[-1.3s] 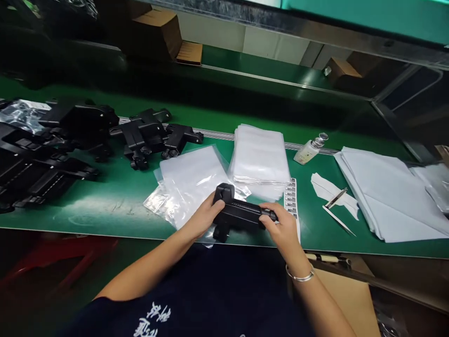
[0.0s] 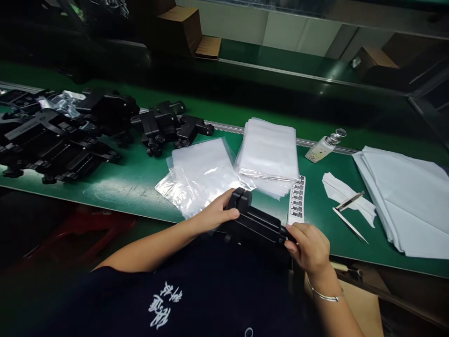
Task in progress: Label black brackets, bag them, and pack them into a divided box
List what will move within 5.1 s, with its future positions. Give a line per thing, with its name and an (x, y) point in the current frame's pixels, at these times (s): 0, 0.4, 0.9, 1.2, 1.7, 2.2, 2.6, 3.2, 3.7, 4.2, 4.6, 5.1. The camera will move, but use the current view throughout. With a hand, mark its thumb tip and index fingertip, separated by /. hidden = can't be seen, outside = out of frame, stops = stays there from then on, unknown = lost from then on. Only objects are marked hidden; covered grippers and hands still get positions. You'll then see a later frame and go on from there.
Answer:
black plastic bracket: (255, 223) (245, 214) (243, 204) (239, 200) (239, 194) (243, 192) (260, 220) (262, 215) (246, 211) (230, 208) (232, 200) (234, 201)
white strip of barcode labels: (297, 201) (297, 201) (297, 201) (297, 201) (297, 201) (297, 201) (297, 201) (297, 201) (297, 201) (297, 201) (297, 208) (292, 221)
left hand: (242, 211)/(246, 195) (236, 220)/(231, 192) (221, 186)/(230, 183) (215, 185)/(224, 181) (210, 186)/(218, 177) (219, 171)/(233, 174) (257, 196)/(262, 186) (241, 220)/(248, 187) (232, 189)/(246, 202) (227, 184)/(234, 184) (230, 188)/(226, 173) (305, 219)/(303, 212)
right hand: (285, 238)/(281, 226) (286, 216)/(273, 212) (268, 204)/(266, 209) (261, 200)/(260, 200) (262, 198)/(257, 209) (269, 210)/(274, 190) (276, 203)/(265, 203) (291, 229)/(285, 203) (256, 220)/(267, 209) (275, 214)/(277, 204) (294, 219)/(298, 224) (305, 224)/(304, 221)

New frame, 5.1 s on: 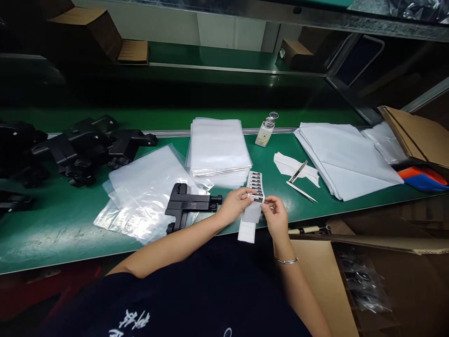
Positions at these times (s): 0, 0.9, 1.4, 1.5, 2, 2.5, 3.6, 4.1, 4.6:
black plastic bracket: (188, 204) (188, 204) (190, 208) (189, 208) (188, 208) (187, 208) (193, 207) (214, 188) (244, 201)
white strip of barcode labels: (252, 205) (256, 196) (252, 187) stops
small barcode sticker: (257, 198) (260, 198) (203, 205) (194, 208) (193, 208) (192, 209) (196, 211) (225, 190) hidden
clear plastic bag: hidden hidden hidden hidden hidden hidden (141, 192) (152, 192) (171, 207)
left hand: (258, 199)/(258, 194) (244, 237)/(255, 224) (180, 204)/(189, 192) (182, 206)/(191, 194) (182, 207)/(190, 195) (182, 207)/(190, 195) (190, 212)/(197, 205) (193, 210)/(195, 193) (228, 232)/(232, 210)
right hand: (261, 204)/(261, 201) (270, 199)/(266, 200) (209, 199)/(213, 205) (198, 201)/(203, 206) (195, 201)/(200, 207) (194, 201)/(200, 206) (204, 209)/(196, 192) (235, 202)/(226, 193) (260, 206)/(255, 193)

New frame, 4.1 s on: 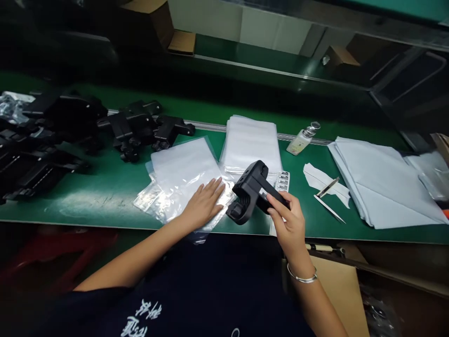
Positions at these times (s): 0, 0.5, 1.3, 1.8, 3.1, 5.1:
black plastic bracket: (254, 191) (280, 209) (294, 242) (232, 209) (222, 225) hidden
small barcode sticker: (264, 195) hidden hidden (234, 212) (217, 229) hidden
clear plastic bag: (189, 181) (204, 198) (197, 193) (194, 198) (238, 224) hidden
left hand: (222, 206)/(225, 190) (251, 234)/(256, 213) (226, 197)/(224, 203) (218, 215)/(217, 221) (235, 214)/(241, 195) outside
right hand: (272, 208)/(265, 198) (300, 219)/(294, 204) (297, 235)/(294, 220) (244, 218)/(240, 205) (291, 217)/(302, 190) unknown

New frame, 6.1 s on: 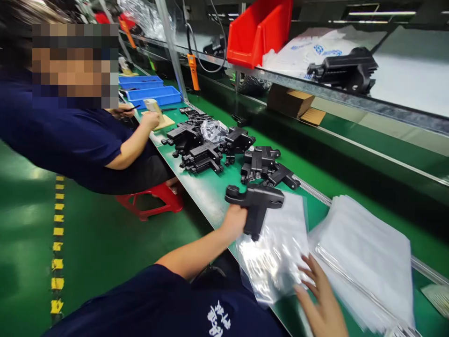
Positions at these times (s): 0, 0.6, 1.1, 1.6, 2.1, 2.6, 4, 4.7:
black plastic bracket: (255, 204) (310, 296) (324, 313) (332, 331) (320, 312) (319, 298) (297, 250) outside
left hand: (252, 205)/(254, 206) (330, 281)/(318, 268) (329, 280)/(319, 280) outside/(343, 313) (334, 329)/(323, 280) (322, 283)/(314, 258) (284, 218)/(293, 230) (365, 319)/(367, 307)
right hand: (293, 282)/(302, 253) outside/(341, 303) outside outside outside outside (309, 331)/(303, 298) (364, 333)/(337, 309)

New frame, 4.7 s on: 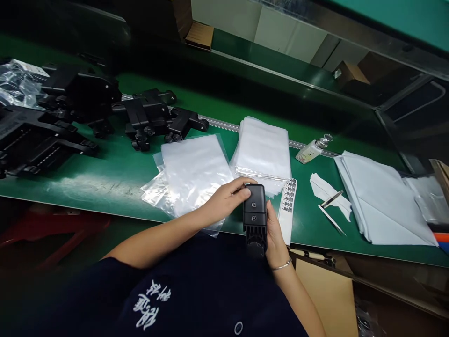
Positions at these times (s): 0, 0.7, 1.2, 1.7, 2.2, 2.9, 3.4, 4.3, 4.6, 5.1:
black plastic bracket: (255, 217) (253, 210) (252, 209) (240, 211) (245, 205) (246, 204) (246, 204) (247, 209) stops
white strip of barcode labels: (287, 208) (287, 208) (287, 208) (287, 208) (288, 210) (296, 226) (295, 229) (300, 206) stops
small barcode sticker: hidden hidden hidden hidden hidden (300, 219) (335, 219) (250, 208) stops
left hand: (253, 193)/(259, 184) (241, 207)/(243, 183) (237, 188)/(246, 201) (245, 188)/(252, 194) (249, 193)/(246, 176) (301, 223)/(303, 216) (297, 235)/(298, 215) (239, 201)/(246, 194) stops
right hand: (266, 199)/(254, 197) (288, 221)/(286, 196) (281, 211)/(280, 203) (286, 220)/(285, 205) (289, 217)/(294, 217) (307, 225)/(305, 224) (333, 232)/(332, 224) (255, 203)/(255, 211) stops

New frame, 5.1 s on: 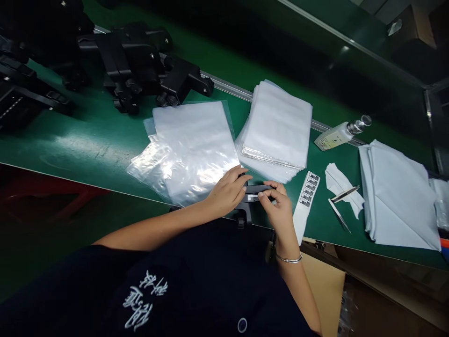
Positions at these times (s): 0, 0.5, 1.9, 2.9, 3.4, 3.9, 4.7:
black plastic bracket: (250, 197) (252, 197) (297, 209) (318, 223) (303, 235) (286, 249) (244, 208)
small barcode sticker: (253, 198) (255, 200) hidden hidden hidden hidden (249, 206)
clear plastic bag: hidden (197, 153) (201, 162) (217, 183) (217, 151) (209, 157) (209, 165)
left hand: (243, 186)/(251, 177) (244, 203)/(251, 203) (217, 174)/(217, 171) (242, 221)/(255, 202) (252, 191)/(258, 174) (235, 186)/(233, 185) (226, 190)/(223, 196)
right hand: (261, 193)/(260, 201) (272, 198)/(272, 182) (312, 224)/(308, 206) (319, 228)/(301, 208) unknown

